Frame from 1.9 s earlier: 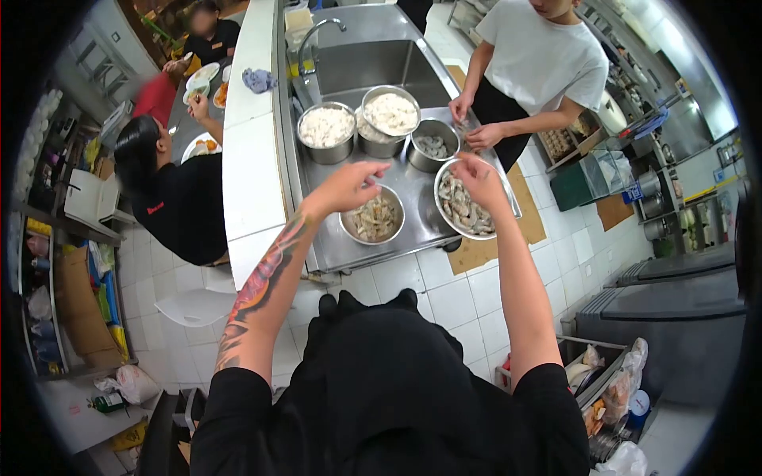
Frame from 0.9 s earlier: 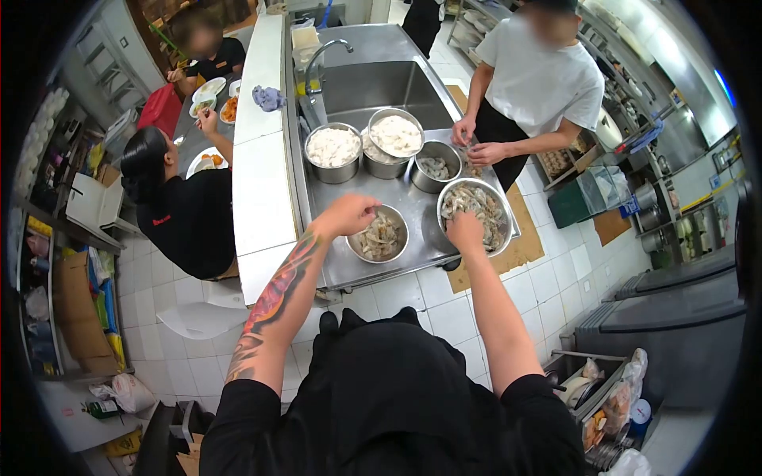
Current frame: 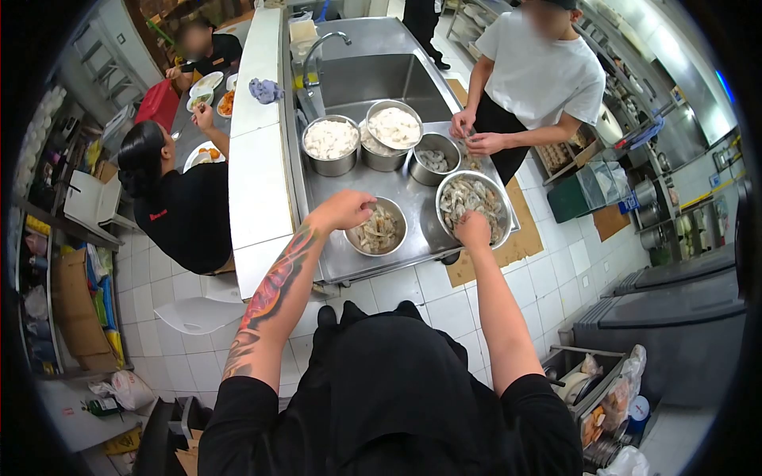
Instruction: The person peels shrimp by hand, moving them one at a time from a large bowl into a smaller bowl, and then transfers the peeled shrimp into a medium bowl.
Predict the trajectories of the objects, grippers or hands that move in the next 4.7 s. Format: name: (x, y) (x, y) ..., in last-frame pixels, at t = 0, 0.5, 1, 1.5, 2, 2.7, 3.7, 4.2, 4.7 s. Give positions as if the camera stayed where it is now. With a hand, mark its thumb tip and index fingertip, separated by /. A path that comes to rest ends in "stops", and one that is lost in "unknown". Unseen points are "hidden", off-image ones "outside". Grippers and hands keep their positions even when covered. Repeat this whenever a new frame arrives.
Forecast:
raw grey shrimp: hidden (470, 223) (443, 208) (379, 187) (375, 196) (378, 193) (385, 201) (378, 194) (376, 197)
left hand: (369, 210)/(373, 199) (371, 212)/(375, 200) (374, 209)/(378, 198) (376, 190)/(377, 179) (369, 197)/(374, 187) (373, 193)/(379, 183) (364, 186)/(365, 181) (370, 192)/(368, 188) (373, 192)/(375, 189)
right hand: (462, 221)/(465, 217) (473, 210)/(472, 213) (449, 202)/(447, 201) (384, 189)/(383, 187) (394, 190)/(394, 185) (379, 194)/(375, 197) (382, 201)/(380, 202) (374, 196)/(374, 187) (383, 191)/(375, 190)

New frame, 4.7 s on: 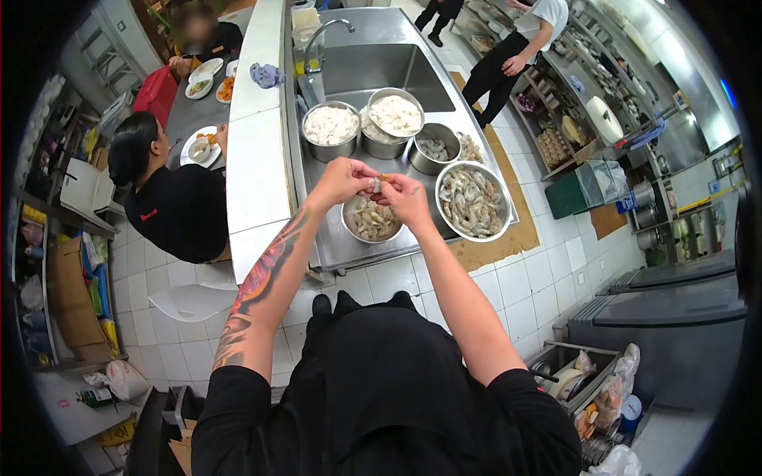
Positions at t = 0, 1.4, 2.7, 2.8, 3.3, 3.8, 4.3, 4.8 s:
raw grey shrimp: (376, 183) (380, 177) (369, 175) (376, 180) (423, 144) hidden hidden hidden
right hand: (383, 177)/(375, 176) (389, 177)/(388, 175) (384, 200)/(387, 193) (380, 188)/(382, 182) (431, 146)/(430, 141) (431, 202)/(432, 196) (468, 212)/(470, 205) (470, 206)/(470, 201)

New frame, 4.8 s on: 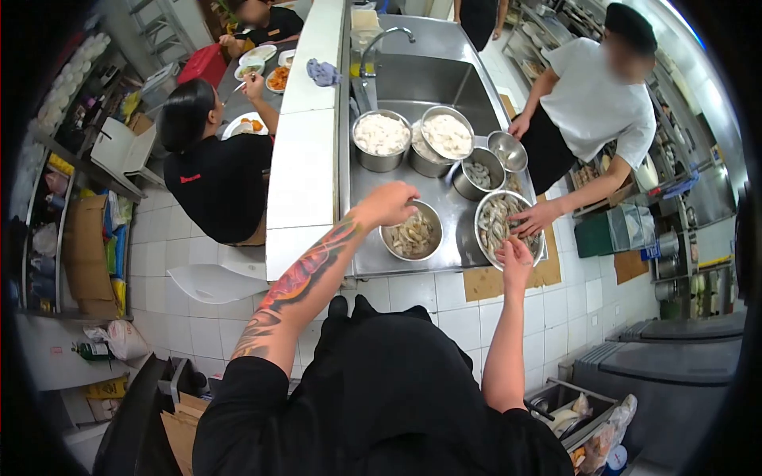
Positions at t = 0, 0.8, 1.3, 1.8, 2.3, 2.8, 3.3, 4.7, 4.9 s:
left hand: (415, 208)/(415, 193) (417, 211)/(416, 199) (415, 210)/(415, 200) (414, 211)/(414, 200) (412, 212)/(413, 201) (412, 212)/(411, 201) (411, 214)/(411, 205) (419, 196)/(429, 175) (420, 197)/(428, 180)
right hand: (506, 239)/(507, 233) (510, 230)/(513, 234) (504, 238)/(507, 238) (498, 242)/(500, 243) (499, 242)/(501, 242) (502, 240)/(505, 240) (500, 245)/(502, 245) (527, 230)/(529, 228) (507, 234)/(507, 229)

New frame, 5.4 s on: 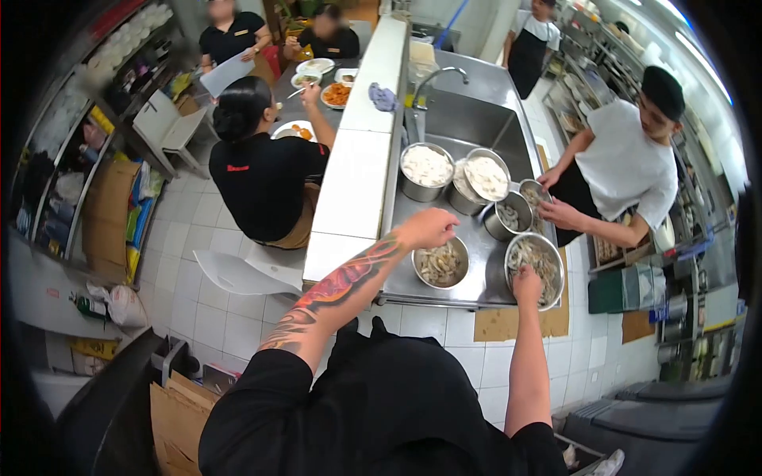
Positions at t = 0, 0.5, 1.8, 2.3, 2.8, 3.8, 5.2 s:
raw grey shrimp: hidden (492, 255) (462, 231) (462, 240) (456, 236) (458, 237) (464, 236)
right hand: (518, 273)/(522, 267) (497, 253)/(499, 246) (463, 235)/(460, 232) (464, 235)/(458, 241) (464, 235)/(459, 235) (461, 234)/(454, 231) (470, 233)/(466, 228)

